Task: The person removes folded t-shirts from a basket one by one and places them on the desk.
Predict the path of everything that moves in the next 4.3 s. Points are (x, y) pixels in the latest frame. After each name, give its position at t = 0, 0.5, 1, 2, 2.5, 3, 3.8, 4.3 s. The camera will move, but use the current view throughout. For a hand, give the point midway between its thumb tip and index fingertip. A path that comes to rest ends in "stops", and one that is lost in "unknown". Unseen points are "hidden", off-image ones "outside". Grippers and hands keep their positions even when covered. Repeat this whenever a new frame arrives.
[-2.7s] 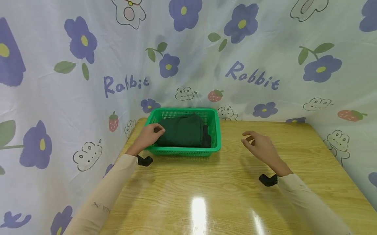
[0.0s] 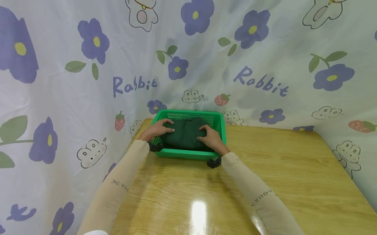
folded dark green t-shirt: (186, 133) (186, 133) (185, 132) (185, 129) (184, 132) (187, 129) (201, 125) (214, 127)
left hand: (167, 127) (167, 127) (165, 126) (162, 122) (164, 127) (166, 124) (181, 123) (193, 125)
right hand: (192, 134) (191, 132) (192, 130) (194, 127) (191, 130) (194, 126) (212, 123) (226, 126)

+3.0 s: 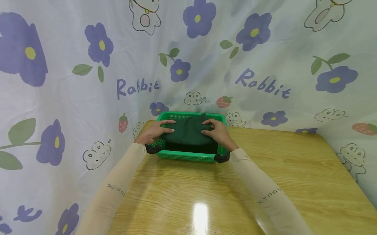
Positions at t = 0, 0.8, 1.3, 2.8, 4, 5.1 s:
folded dark green t-shirt: (188, 131) (203, 127) (216, 129) (263, 138) (282, 145) (285, 149)
left hand: (168, 126) (183, 125) (195, 127) (243, 134) (264, 143) (266, 146)
right hand: (196, 128) (213, 125) (227, 128) (275, 137) (294, 146) (295, 149)

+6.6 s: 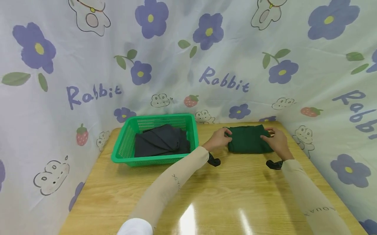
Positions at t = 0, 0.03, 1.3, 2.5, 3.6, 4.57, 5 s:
left hand: (226, 137) (226, 137) (181, 135) (140, 134) (137, 141) stops
right hand: (258, 133) (257, 132) (208, 131) (171, 137) (165, 141) (165, 138) (163, 141)

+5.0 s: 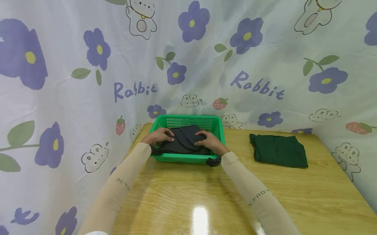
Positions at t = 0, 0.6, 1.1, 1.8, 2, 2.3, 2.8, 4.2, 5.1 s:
folded dark gray t-shirt: (186, 140) (186, 140) (186, 138) (187, 137) (186, 139) (186, 139) (187, 140) (192, 133) (208, 131)
left hand: (167, 138) (167, 138) (167, 136) (168, 135) (168, 137) (168, 137) (168, 138) (171, 132) (185, 130)
right hand: (189, 139) (188, 138) (189, 135) (191, 134) (191, 138) (191, 141) (192, 137) (200, 129) (217, 127)

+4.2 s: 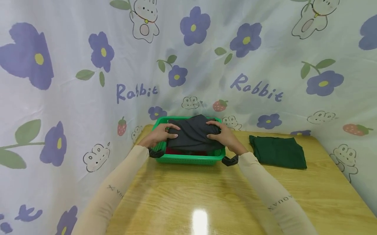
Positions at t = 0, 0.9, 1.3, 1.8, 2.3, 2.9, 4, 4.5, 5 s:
folded dark gray t-shirt: (193, 134) (208, 132) (217, 133) (230, 137) (244, 143) (256, 155) (271, 177) (274, 188) (274, 192)
left hand: (172, 133) (186, 131) (194, 131) (206, 135) (218, 141) (231, 152) (245, 176) (247, 185) (247, 189)
right hand: (200, 130) (218, 128) (228, 129) (242, 135) (256, 142) (271, 155) (285, 178) (287, 187) (287, 192)

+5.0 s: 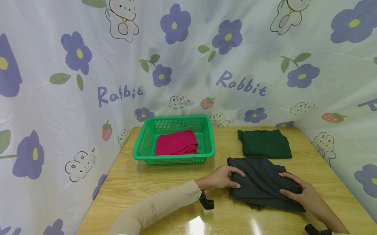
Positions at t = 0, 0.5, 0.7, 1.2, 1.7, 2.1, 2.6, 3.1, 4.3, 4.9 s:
left hand: (238, 184) (236, 185) (235, 186) (234, 187) (230, 187) (227, 175) (210, 154) (186, 141) (161, 130) (159, 131)
right hand: (275, 183) (274, 184) (274, 184) (275, 185) (285, 175) (273, 165) (253, 154) (232, 145) (194, 130) (185, 133)

